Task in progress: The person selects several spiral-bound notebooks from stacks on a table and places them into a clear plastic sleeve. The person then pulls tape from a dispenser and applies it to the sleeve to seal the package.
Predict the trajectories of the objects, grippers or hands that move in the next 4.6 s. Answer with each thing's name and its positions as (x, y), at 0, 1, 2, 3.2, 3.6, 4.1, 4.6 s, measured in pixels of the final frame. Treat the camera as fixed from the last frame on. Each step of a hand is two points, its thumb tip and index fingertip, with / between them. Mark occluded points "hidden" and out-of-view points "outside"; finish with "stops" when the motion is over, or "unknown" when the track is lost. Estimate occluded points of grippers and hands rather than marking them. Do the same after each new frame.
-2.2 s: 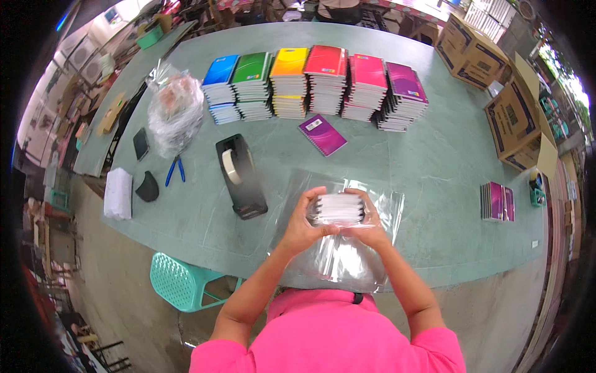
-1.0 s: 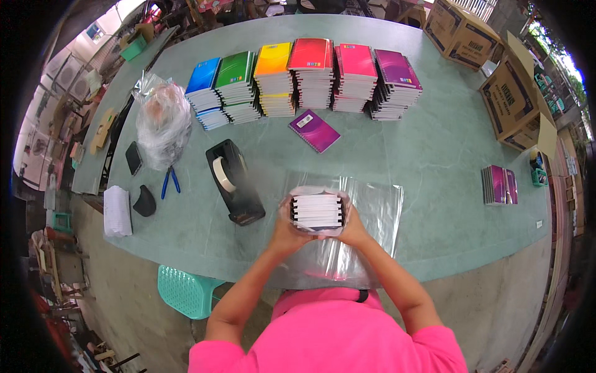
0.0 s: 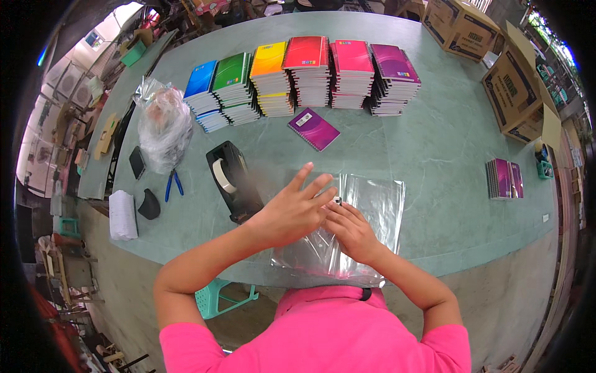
plastic-wrapped pack of notebooks: (330, 205) (312, 210) (311, 207) (301, 220) (308, 210) (316, 219) (457, 207)
left hand: (315, 218)/(316, 211) (316, 231)/(313, 212) (309, 231)/(310, 223) (236, 231)/(239, 236) (317, 225)/(311, 234) (312, 227)/(294, 198) (422, 286)/(439, 277)
right hand: (334, 233)/(319, 220) (330, 231)/(321, 221) (337, 224)/(322, 216) (324, 224)/(303, 208) (327, 227)/(306, 205) (325, 197)/(333, 197) (437, 225)/(460, 204)

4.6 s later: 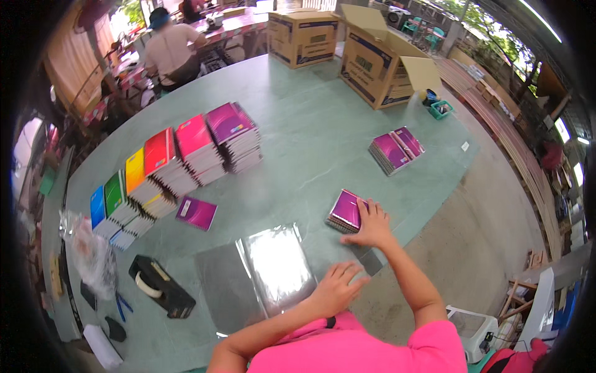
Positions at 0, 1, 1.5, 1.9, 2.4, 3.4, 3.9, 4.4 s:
plastic-wrapped pack of notebooks: (347, 211) (389, 151) stops
bundle of assorted spiral notebooks: hidden hidden hidden hidden (183, 226) (215, 240) (215, 238) (209, 224)
blue spiral notebook: (98, 206) (98, 206) (98, 208) (106, 199) (183, 227) hidden hidden hidden
green spiral notebook: (115, 192) (115, 192) (115, 192) (115, 192) (111, 191) (193, 229) (195, 210) hidden
left hand: (357, 294)/(366, 279) (273, 272)/(272, 263) (106, 225)/(100, 218) (113, 221)/(112, 221) (118, 207)/(115, 204) (178, 159)/(173, 154) (179, 199)/(184, 182) (206, 227)/(202, 213)
right hand: (345, 233)/(359, 201) (396, 152)/(399, 135) (306, 170)/(300, 161) (164, 217)/(160, 217) (181, 216)/(180, 217) (225, 225)/(215, 223) (217, 228)/(212, 225) (221, 218)/(213, 219)

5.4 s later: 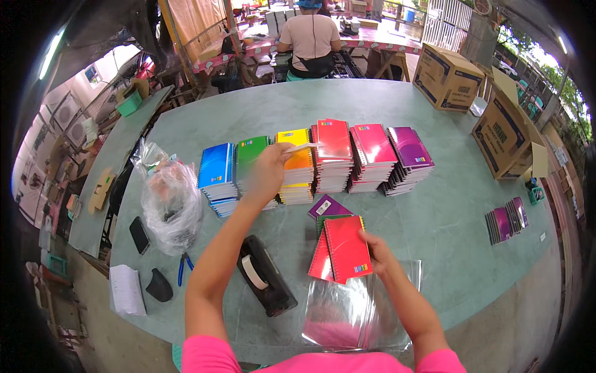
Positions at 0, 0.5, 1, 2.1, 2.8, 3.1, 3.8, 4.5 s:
bundle of assorted spiral notebooks: (343, 248) (360, 258) (384, 268) (399, 265) (385, 304) (357, 304) (363, 315) (376, 299)
purple spiral notebook with label: (329, 209) (329, 209) (329, 209) (342, 200) (383, 295) hidden hidden hidden
pink spiral notebook: (373, 144) (373, 144) (378, 142) (412, 256) hidden hidden hidden hidden
left hand: (290, 165)/(294, 154) (262, 175)/(261, 163) (373, 170)/(381, 159) (335, 211)/(338, 202) (369, 322)/(378, 297) (360, 325)/(337, 288) (355, 324)/(350, 302) (383, 321)/(376, 301)
right hand: (364, 229)/(344, 233) (381, 242)/(364, 238) (396, 260)/(382, 256) (410, 257)/(398, 253) (380, 274)/(366, 272) (347, 326)/(362, 288) (360, 334)/(373, 301) (378, 305)/(384, 308)

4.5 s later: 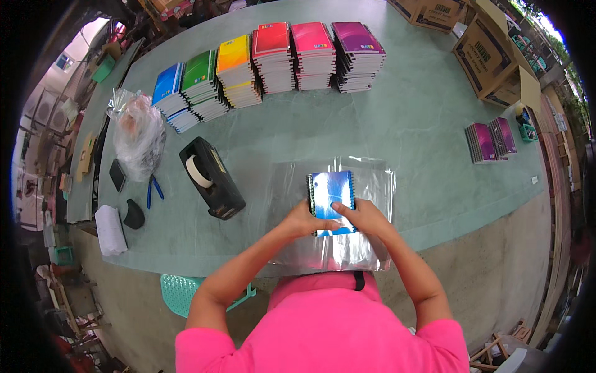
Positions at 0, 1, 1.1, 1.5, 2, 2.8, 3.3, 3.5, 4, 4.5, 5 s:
clear plastic sleeve: (330, 214) (330, 214) (330, 214) (330, 214) (325, 203) (332, 207) (338, 203) (337, 203) (332, 203) (325, 204) (331, 206)
left hand: (338, 226)/(333, 204) (329, 213)/(313, 199) (320, 208)/(306, 197) (375, 243)/(371, 238) (373, 243)/(370, 239) (358, 247)/(352, 249) (323, 178)/(316, 170) (320, 175)/(316, 169) (338, 162)/(336, 155) (285, 203)/(286, 204) (328, 221)/(320, 217)
right hand: (331, 206)/(345, 215) (332, 202)/(348, 208) (332, 202)/(349, 210) (400, 171)/(396, 189) (383, 225)/(380, 236) (380, 221)/(374, 226) (334, 213)/(344, 218) (322, 218)/(328, 215) (322, 224)/(322, 195) (321, 221)/(323, 183) (321, 228)/(320, 187)

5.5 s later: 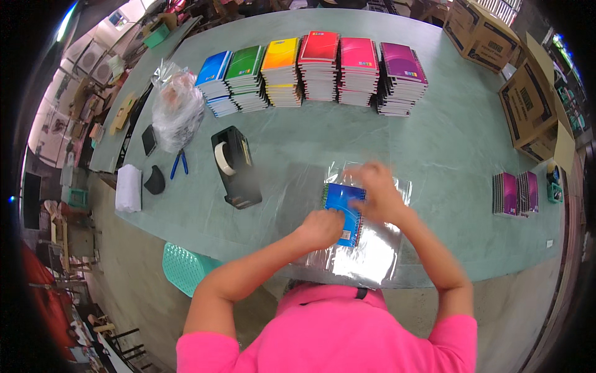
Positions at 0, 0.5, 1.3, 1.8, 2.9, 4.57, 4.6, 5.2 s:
clear plastic sleeve: (349, 220) (347, 219) (349, 220) (351, 222) (353, 219) (332, 220) stops
left hand: (335, 229)/(331, 223) (229, 182)/(230, 191) (247, 192)/(248, 198) (268, 214)/(263, 215) (305, 204)/(303, 205) (308, 228)/(289, 185) (304, 229)/(286, 186) (309, 228)/(294, 198)
right hand: (353, 201)/(346, 177) (345, 229)/(348, 220) (342, 226)/(348, 183) (344, 227)/(352, 185) (363, 209)/(369, 204) (345, 237)/(362, 211) (345, 239)/(360, 214) (341, 232)/(360, 215)

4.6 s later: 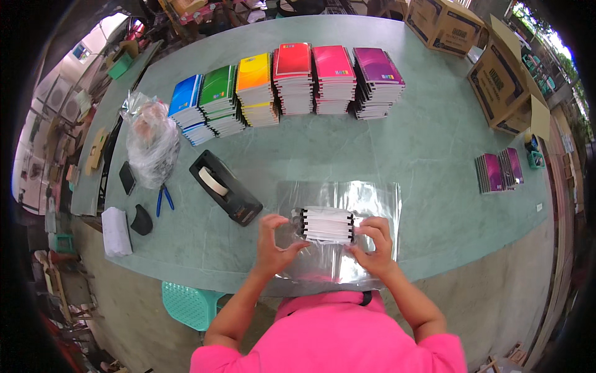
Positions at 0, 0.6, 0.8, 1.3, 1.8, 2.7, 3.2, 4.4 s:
left hand: (303, 247)/(279, 210) (308, 246)/(289, 221) (315, 253)/(300, 232) (301, 253)/(293, 233) (316, 237)/(313, 223) (302, 241)/(298, 231) (242, 212)/(250, 220) (345, 263)/(340, 261)
right hand: (346, 249)/(357, 223) (342, 244)/(358, 225) (343, 247)/(351, 235) (342, 246)/(337, 232) (334, 242)/(338, 221) (341, 247)/(330, 240) (341, 242)/(330, 235) (315, 238)/(297, 203)

